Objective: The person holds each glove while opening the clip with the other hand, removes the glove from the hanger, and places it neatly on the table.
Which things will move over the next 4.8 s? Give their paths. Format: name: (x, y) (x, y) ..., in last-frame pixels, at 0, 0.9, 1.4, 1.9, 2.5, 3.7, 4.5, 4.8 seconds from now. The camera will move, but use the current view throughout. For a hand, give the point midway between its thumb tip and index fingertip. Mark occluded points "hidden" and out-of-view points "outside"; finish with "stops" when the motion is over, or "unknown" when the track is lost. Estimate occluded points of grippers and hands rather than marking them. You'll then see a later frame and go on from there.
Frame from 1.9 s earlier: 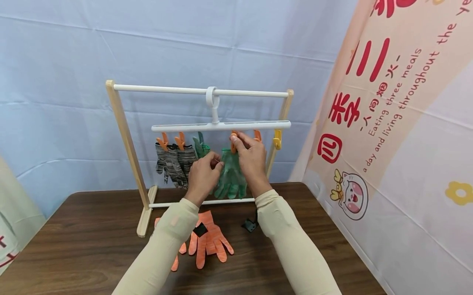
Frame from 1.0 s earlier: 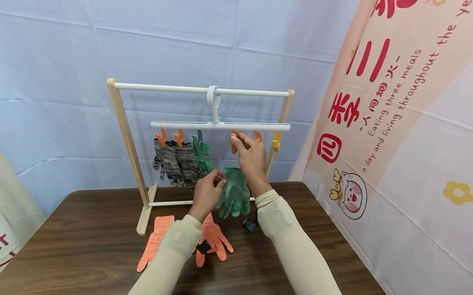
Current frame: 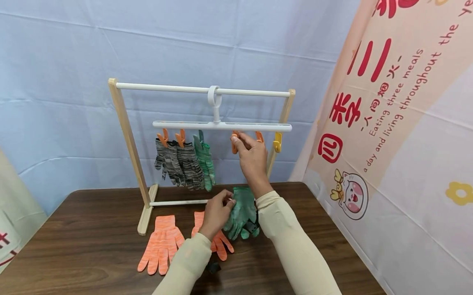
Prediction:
green knit glove: (242, 212) (245, 220) (239, 225) (239, 228) (238, 228) (233, 231) stops
left hand: (241, 199) (241, 206) (234, 210) (231, 215) (225, 218) (205, 175) (205, 162) (204, 161)
right hand: (240, 134) (241, 136) (241, 136) (241, 137) (241, 137) (240, 138) (243, 148) (237, 153)

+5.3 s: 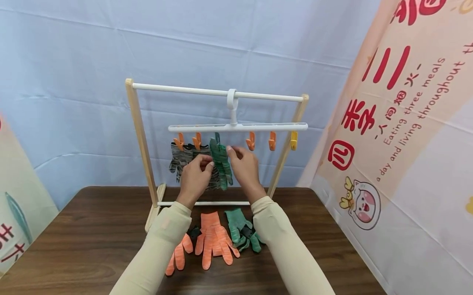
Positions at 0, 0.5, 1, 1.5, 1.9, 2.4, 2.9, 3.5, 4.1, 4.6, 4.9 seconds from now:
green knit glove: (221, 165) (221, 165) (221, 165) (220, 171) (220, 172) (218, 177) (213, 181) (201, 191) (178, 200) (160, 207) (151, 210)
left hand: (218, 161) (219, 162) (223, 162) (219, 161) (216, 159) (218, 162) (216, 167) (204, 176) (180, 184) (162, 189) (154, 191)
right hand: (233, 147) (221, 140) stops

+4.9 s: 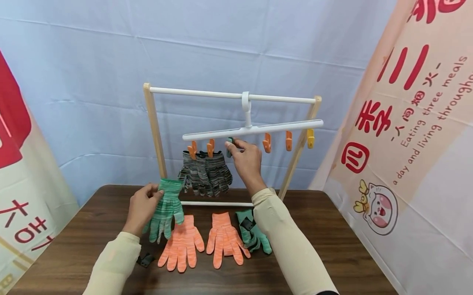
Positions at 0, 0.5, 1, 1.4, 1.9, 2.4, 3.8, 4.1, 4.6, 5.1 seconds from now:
green knit glove: (167, 208) (154, 213) (143, 218) (143, 219) (144, 225) (144, 228) (135, 229) stops
left hand: (169, 190) (155, 193) (146, 197) (145, 200) (144, 207) (142, 211) (193, 186) (203, 183) (206, 180) (208, 180)
right hand: (234, 140) (234, 141) (234, 141) (235, 143) (234, 144) (232, 144) (229, 145) (229, 148) (230, 152) (222, 155)

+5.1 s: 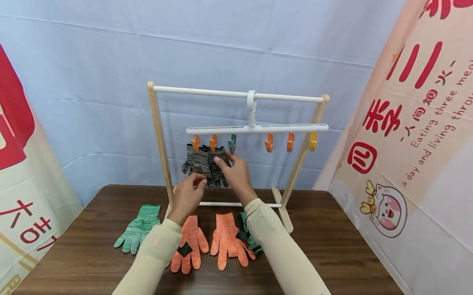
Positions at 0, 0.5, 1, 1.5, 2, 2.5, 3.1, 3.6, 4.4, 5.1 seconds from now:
gray striped glove: (217, 167) (217, 167) (217, 167) (217, 167) (217, 167) (209, 170) (208, 174) (210, 181) (203, 189) (175, 198)
left hand: (212, 179) (211, 174) (210, 173) (212, 169) (213, 165) (214, 162) (208, 160) (209, 164) (207, 171) (178, 176)
right hand: (226, 153) (220, 153) (219, 151) (217, 143) (216, 137) (213, 138) (213, 138) (215, 140) stops

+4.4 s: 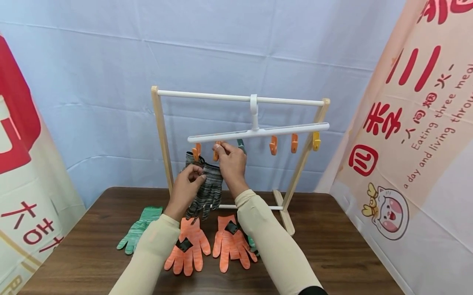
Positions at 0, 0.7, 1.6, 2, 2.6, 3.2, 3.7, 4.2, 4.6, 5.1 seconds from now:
gray striped glove: (208, 190) (180, 199) (139, 205) (126, 211) (115, 222) (119, 222) (119, 223) (120, 225) (106, 230) (106, 230)
left hand: (211, 174) (182, 178) (142, 180) (128, 187) (117, 201) (120, 204) unknown

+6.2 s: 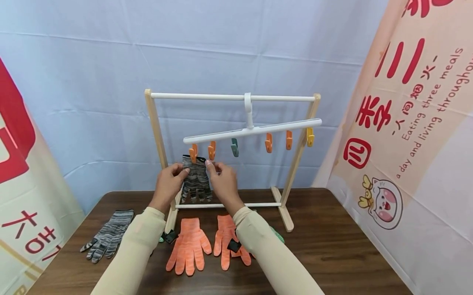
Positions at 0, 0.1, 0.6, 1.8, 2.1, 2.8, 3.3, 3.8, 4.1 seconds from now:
gray striped glove: (196, 180) (196, 180) (193, 184) (193, 187) (190, 191) (171, 206) (155, 226) (132, 245) (123, 253)
left hand: (194, 171) (194, 171) (195, 170) (195, 171) (192, 175) (171, 190) (157, 207) (134, 221) (127, 229)
right hand: (212, 161) (209, 163) (200, 154) (201, 148) (204, 148) (205, 150) stops

